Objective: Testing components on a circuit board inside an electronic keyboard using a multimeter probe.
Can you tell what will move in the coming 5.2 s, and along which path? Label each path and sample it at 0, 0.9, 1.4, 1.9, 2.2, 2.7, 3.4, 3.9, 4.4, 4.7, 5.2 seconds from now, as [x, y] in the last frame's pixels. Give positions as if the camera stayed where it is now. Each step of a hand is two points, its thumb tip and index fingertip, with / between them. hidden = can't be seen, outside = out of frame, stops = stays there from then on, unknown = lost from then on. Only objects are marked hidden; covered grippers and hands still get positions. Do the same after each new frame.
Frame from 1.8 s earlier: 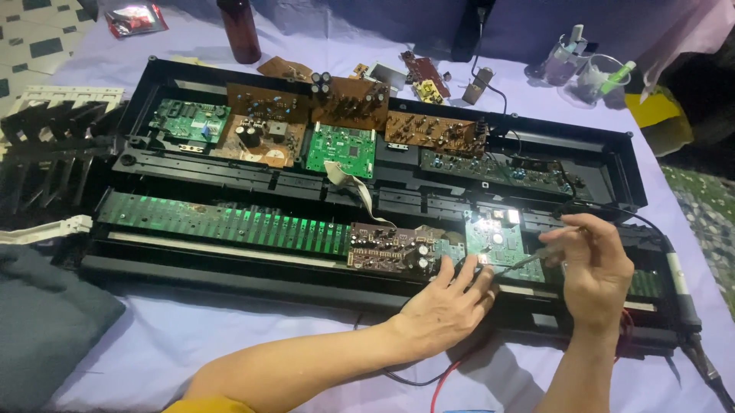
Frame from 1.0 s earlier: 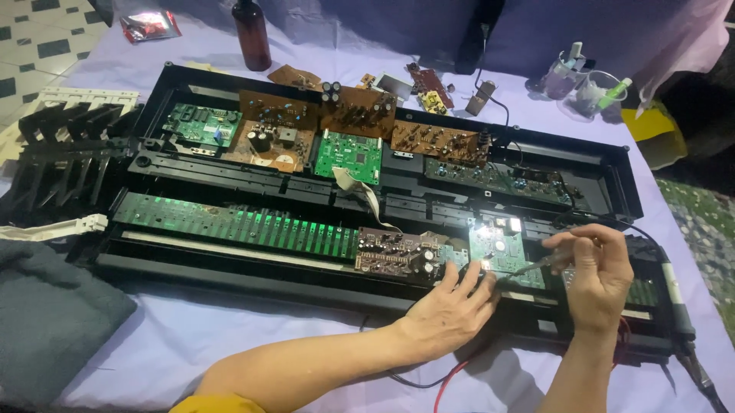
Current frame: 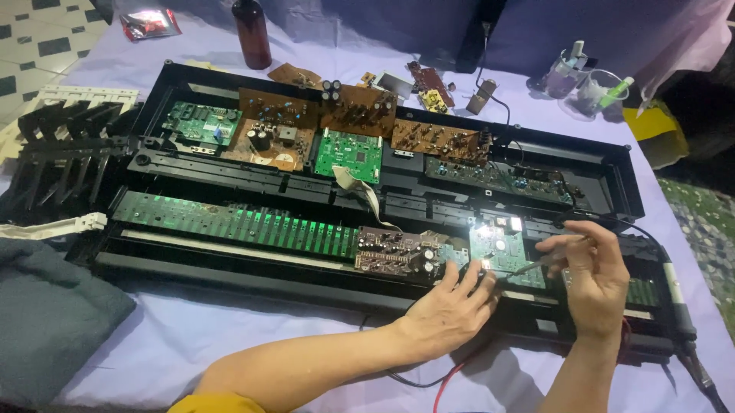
thin metal screwdriver-like probe: [546, 259] [547, 260] [547, 261] [546, 262] [546, 265] [547, 264] [535, 263] [544, 260] [488, 229] stops
left hand: [483, 306]/[493, 287] [481, 305]/[484, 292] [482, 304]/[486, 292] [483, 303]/[493, 285] [483, 304]/[495, 284] [484, 304]/[498, 283] [480, 306]/[499, 284] [478, 305]/[496, 287] [448, 262]/[443, 236] [412, 272]/[404, 237] [400, 272]/[400, 230]
right hand: [572, 242]/[567, 227] [572, 239]/[574, 218] [575, 240]/[575, 224] [586, 237]/[575, 230] [595, 236]/[573, 242] [579, 240]/[570, 239] [559, 245]/[554, 230] [571, 234]/[573, 221] [522, 193]/[518, 175] [510, 193]/[500, 185] [514, 202]/[506, 193]

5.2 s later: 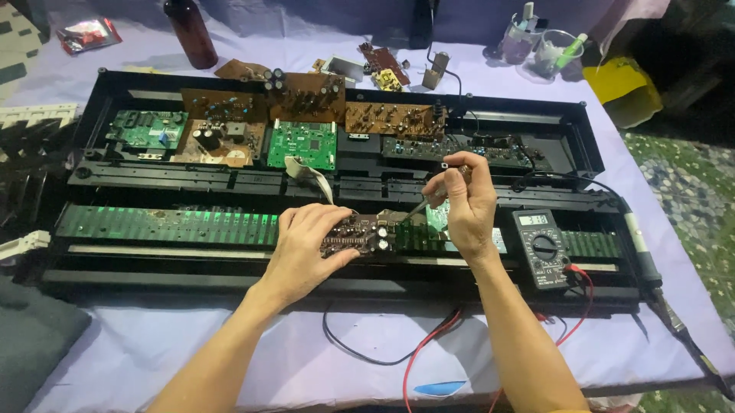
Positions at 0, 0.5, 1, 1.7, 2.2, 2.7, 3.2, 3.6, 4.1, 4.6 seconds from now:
thin metal screwdriver-like probe: [430, 198] [427, 198] [419, 198] [405, 202] [400, 205] [408, 199] stops
right hand: [453, 169]/[446, 162] [437, 175]/[432, 167] [430, 157]/[416, 179] [426, 143]/[412, 191] [414, 148]/[392, 179] [436, 136]/[413, 164] [435, 132]/[412, 156] [429, 133]/[408, 170] [404, 158]/[403, 162] [395, 162]/[408, 168]

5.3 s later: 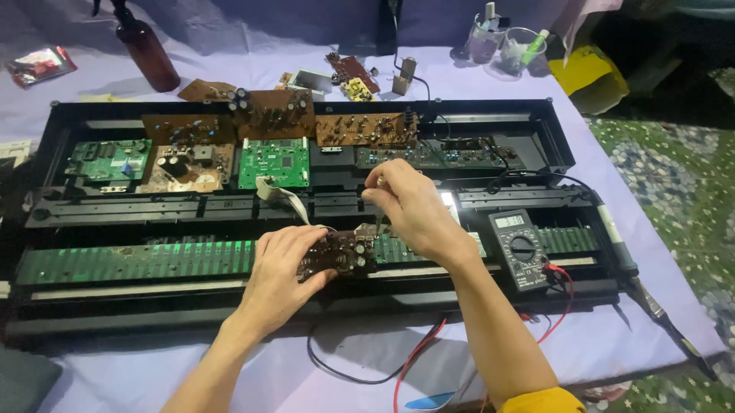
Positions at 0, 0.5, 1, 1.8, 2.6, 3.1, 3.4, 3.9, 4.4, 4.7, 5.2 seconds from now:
right hand: [371, 192]/[369, 185] [376, 198]/[368, 180] [372, 178]/[371, 169] [368, 182]/[378, 182] [379, 186]/[377, 179] [368, 183]/[368, 179] [375, 196]/[360, 178] [375, 182]/[373, 179] [382, 194]/[365, 169] [385, 205]/[358, 178] [375, 194]/[378, 185]

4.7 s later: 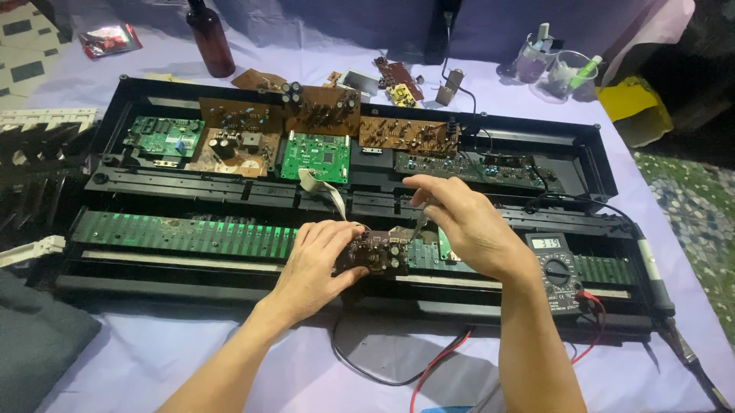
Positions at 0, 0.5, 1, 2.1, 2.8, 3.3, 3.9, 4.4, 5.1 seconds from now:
right hand: [431, 211]/[407, 181] [419, 199]/[423, 190] [421, 209]/[404, 189] [419, 196]/[415, 182] [414, 200]/[404, 190] [419, 194]/[427, 185] [426, 183]/[429, 177] [428, 202]/[417, 193] [430, 204]/[411, 187]

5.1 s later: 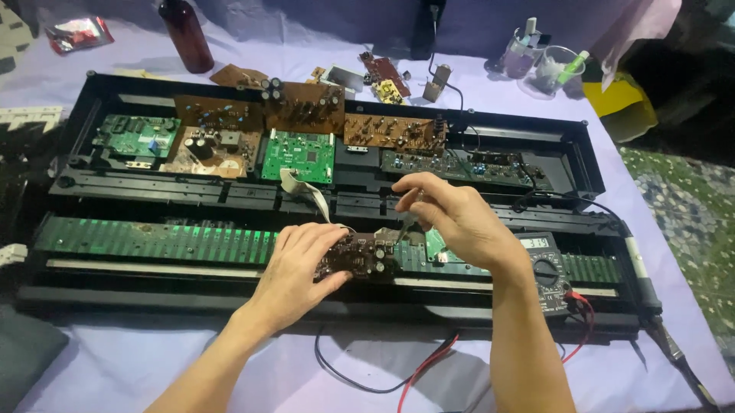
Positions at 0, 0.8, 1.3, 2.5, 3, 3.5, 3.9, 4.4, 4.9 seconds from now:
thin metal screwdriver-like probe: [408, 220] [412, 219] [409, 219] [407, 221] [407, 220] [408, 220] [435, 218] [451, 227] [440, 234]
right hand: [414, 205]/[394, 188] [418, 199]/[395, 180] [408, 196]/[397, 191] [405, 193]/[402, 192] [408, 199]/[402, 201] [404, 197]/[403, 197] [439, 197]/[436, 198] [448, 205]/[445, 204] [435, 217]/[425, 217]

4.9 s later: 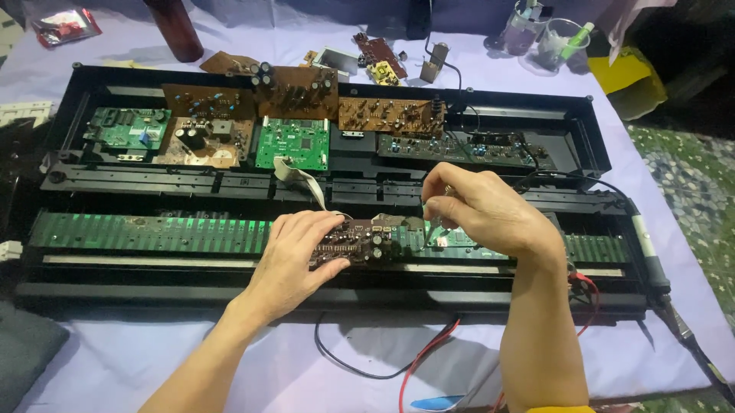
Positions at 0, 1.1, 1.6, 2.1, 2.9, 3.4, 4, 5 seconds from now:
thin metal screwdriver-like probe: [438, 218] [434, 215] [427, 224] [437, 233] [440, 227] [438, 229] [431, 235] [426, 223]
right hand: [431, 201]/[422, 201] [422, 168]/[427, 204] [407, 163]/[423, 207] [454, 163]/[441, 210] [476, 156]/[436, 188] [471, 154]/[445, 202] [466, 167]/[432, 195] [454, 168]/[432, 188]

